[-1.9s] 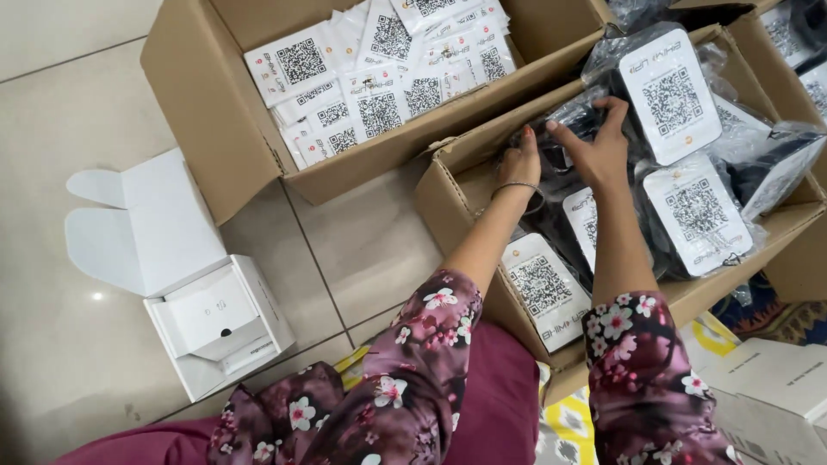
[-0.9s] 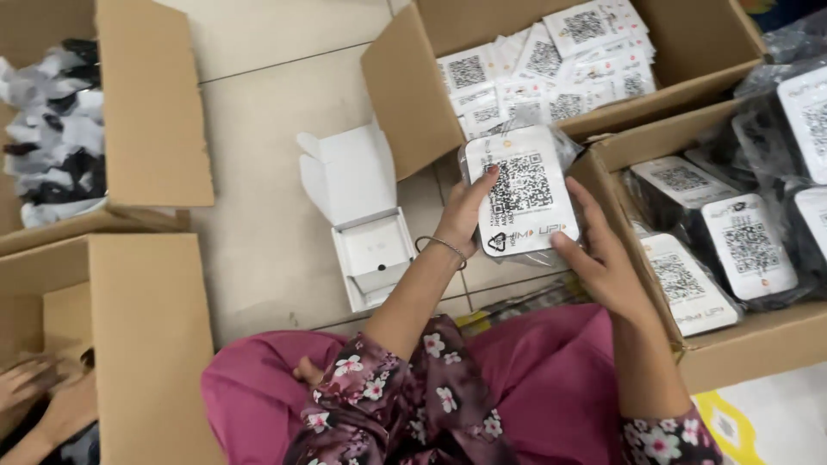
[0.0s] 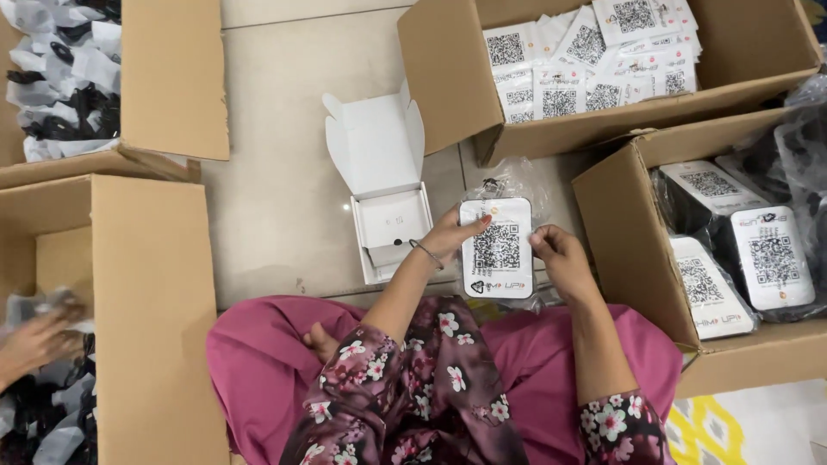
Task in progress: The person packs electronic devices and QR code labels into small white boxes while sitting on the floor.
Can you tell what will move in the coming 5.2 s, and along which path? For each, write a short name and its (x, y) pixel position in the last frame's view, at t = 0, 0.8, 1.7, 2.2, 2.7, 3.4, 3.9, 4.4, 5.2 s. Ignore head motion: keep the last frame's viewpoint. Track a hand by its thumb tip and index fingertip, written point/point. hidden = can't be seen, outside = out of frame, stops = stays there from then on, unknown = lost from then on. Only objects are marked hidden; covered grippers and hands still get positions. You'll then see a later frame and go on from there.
QR-faced speaker device in plastic wrap: (496, 248) (509, 248) (516, 266) (495, 243) (428, 233) (422, 234) (421, 218) (419, 223) (386, 250)
small white product box: (394, 232) (394, 232) (394, 232) (394, 232) (394, 232) (394, 232) (409, 218) (406, 221) (398, 218)
left hand: (489, 219)/(492, 208) (517, 214)/(510, 213) (515, 259)/(501, 246) (469, 207)/(474, 213) (384, 216)/(389, 214) (371, 235)/(359, 237) (376, 219)/(373, 222) (401, 254)/(382, 239) (550, 86)/(549, 82)
right hand: (531, 238)/(531, 245) (523, 245)/(535, 211) (546, 236)/(540, 230) (513, 241)/(507, 225) (444, 212)/(435, 227) (431, 216)/(443, 230) (433, 201)/(443, 201) (430, 262)/(433, 211) (584, 100)/(582, 73)

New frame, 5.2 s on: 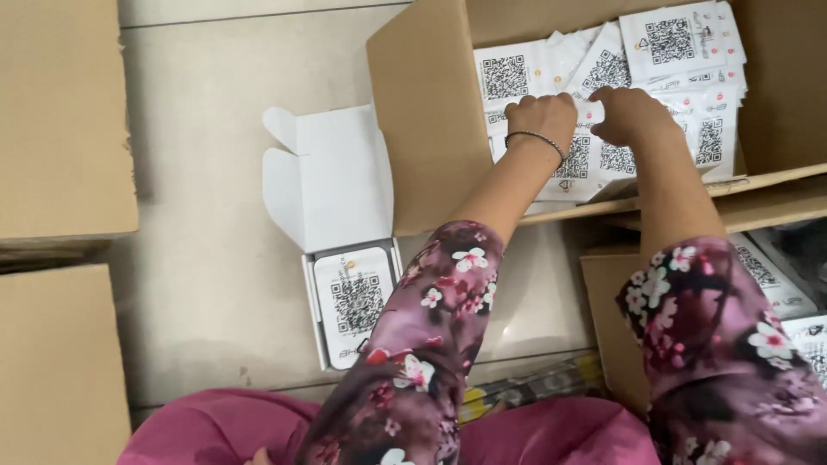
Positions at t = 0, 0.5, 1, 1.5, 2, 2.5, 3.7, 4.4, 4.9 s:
small white product box: (353, 304) (353, 304) (353, 304) (336, 302) (294, 324) (311, 330) (311, 336) (335, 317) (337, 255)
white QR code label packet: (572, 150) (594, 103) (379, 321) (340, 306) (340, 304) (340, 304) (340, 304) hidden hidden
left hand: (557, 121)/(556, 113) (557, 98)/(560, 77) (343, 288)/(330, 291) (310, 265)/(283, 249) (226, 212)/(246, 168) (290, 283)/(288, 264) (296, 321)/(287, 283) (317, 346)/(313, 296) (313, 230)/(308, 219)
right hand: (596, 133)/(595, 96) (602, 79)/(601, 65) (375, 265)/(390, 234) (347, 267)/(371, 242) (331, 247)/(343, 177) (364, 299)/(368, 260) (368, 299)/(375, 268) (361, 339)/(364, 289) (353, 238)/(372, 246)

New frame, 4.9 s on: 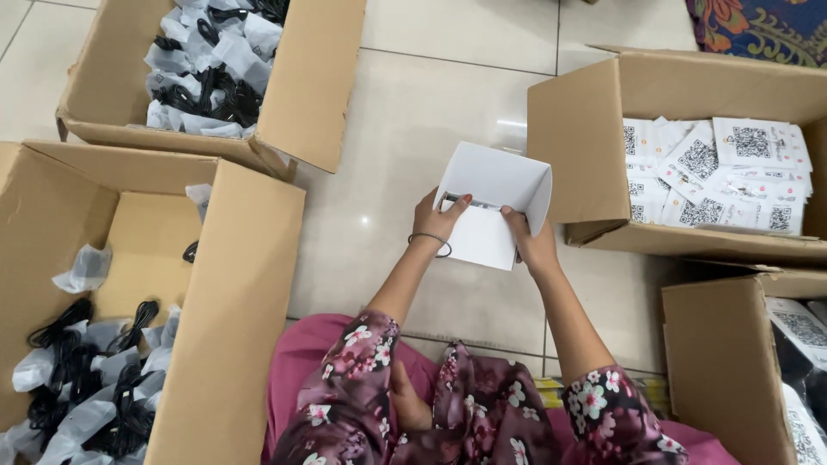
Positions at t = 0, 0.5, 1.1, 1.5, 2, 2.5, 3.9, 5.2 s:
small white product box: (486, 220) (483, 216) (482, 220) (483, 217) (481, 220) (479, 220) (485, 226) (464, 264)
left hand: (471, 199)/(461, 194) (458, 167)/(467, 164) (455, 167)/(465, 166) (458, 151)/(474, 163) (456, 166)/(468, 173) (455, 170)/(468, 176) (480, 243)/(467, 214) (512, 321)/(480, 272)
right hand: (505, 208)/(508, 222) (535, 197)/(528, 191) (532, 209)/(528, 192) (537, 189)/(529, 191) (535, 203)/(531, 192) (547, 167)/(536, 171) (489, 245)/(525, 214) (477, 237)/(440, 239)

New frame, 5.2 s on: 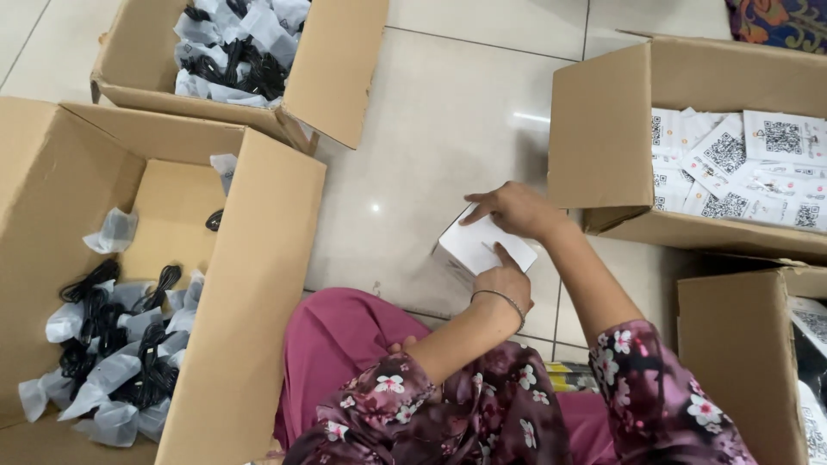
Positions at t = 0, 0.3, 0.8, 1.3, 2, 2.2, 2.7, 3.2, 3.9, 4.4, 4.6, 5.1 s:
small white product box: (483, 247) (499, 264) (489, 261) (486, 275) outside outside outside hidden hidden hidden hidden hidden
small white product box: hidden hidden hidden hidden hidden hidden hidden hidden outside outside (416, 353) (535, 304)
left hand: (527, 306)/(498, 256) (467, 287)/(490, 228) (462, 293)/(482, 231) (452, 303)/(470, 237) outside outside outside (783, 412)/(806, 375) outside outside (361, 423)/(308, 324) (497, 333)/(521, 268)
right hand: (499, 220)/(462, 220) (504, 220)/(486, 193) (492, 302)/(506, 229) (488, 322)/(511, 272) outside outside outside outside outside outside/(278, 419) (479, 375)/(510, 295) (574, 332)/(594, 324)

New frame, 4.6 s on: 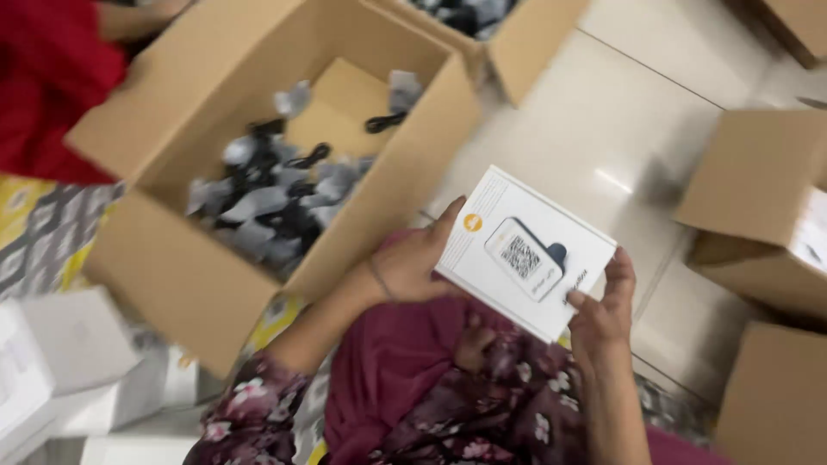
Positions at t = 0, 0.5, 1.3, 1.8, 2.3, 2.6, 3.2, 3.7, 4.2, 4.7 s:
small white product box: (526, 254) (604, 294) (612, 297) (604, 312) (581, 309) (579, 302) (574, 306) (573, 289) (577, 287) (583, 284)
left hand: (461, 289)/(458, 191) (561, 303)/(607, 255) (583, 254)/(584, 233) (617, 257)/(587, 270) (644, 189)/(658, 147) (558, 329)/(567, 276) (534, 312)/(571, 269) (541, 291)/(568, 242) (536, 285)/(561, 236) (538, 290)/(562, 237)
right hand: (571, 293)/(616, 247) (632, 330)/(649, 336) (607, 309)/(610, 281) (600, 336)/(606, 348) (571, 348)/(580, 315) (564, 334)/(577, 319) (585, 347)/(600, 287) (585, 315)/(600, 260) (604, 311)/(629, 261) (609, 314)/(630, 254)

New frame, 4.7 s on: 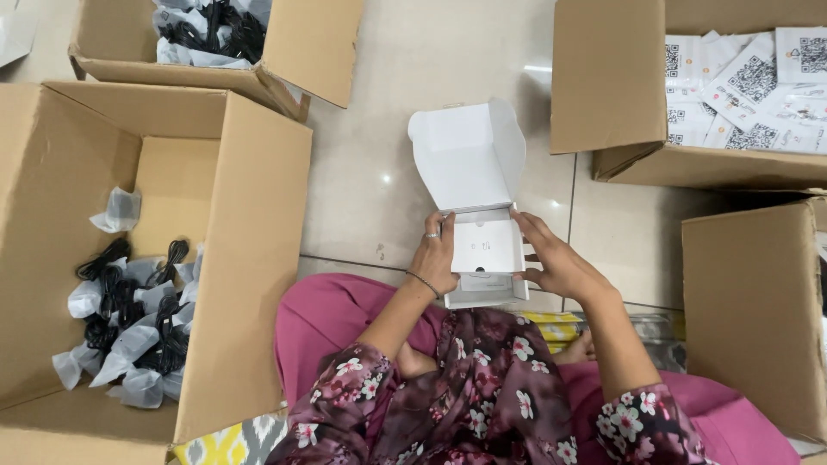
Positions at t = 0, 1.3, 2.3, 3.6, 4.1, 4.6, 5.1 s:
small white product box: (485, 256) (483, 256) (484, 246) (490, 232) (477, 230) stops
QR-faced speaker device in plastic wrap: outside outside outside outside outside (781, 371) outside
left hand: (452, 275)/(449, 213) (449, 269)/(448, 220) (455, 261)/(467, 199) (471, 245)/(436, 185) (553, 236)/(578, 200) (787, 351)/(772, 330) outside
right hand: (515, 280)/(509, 210) (516, 282)/(508, 218) (513, 267)/(521, 200) (499, 245)/(527, 199) (580, 263)/(606, 205) (777, 361)/(798, 362) outside

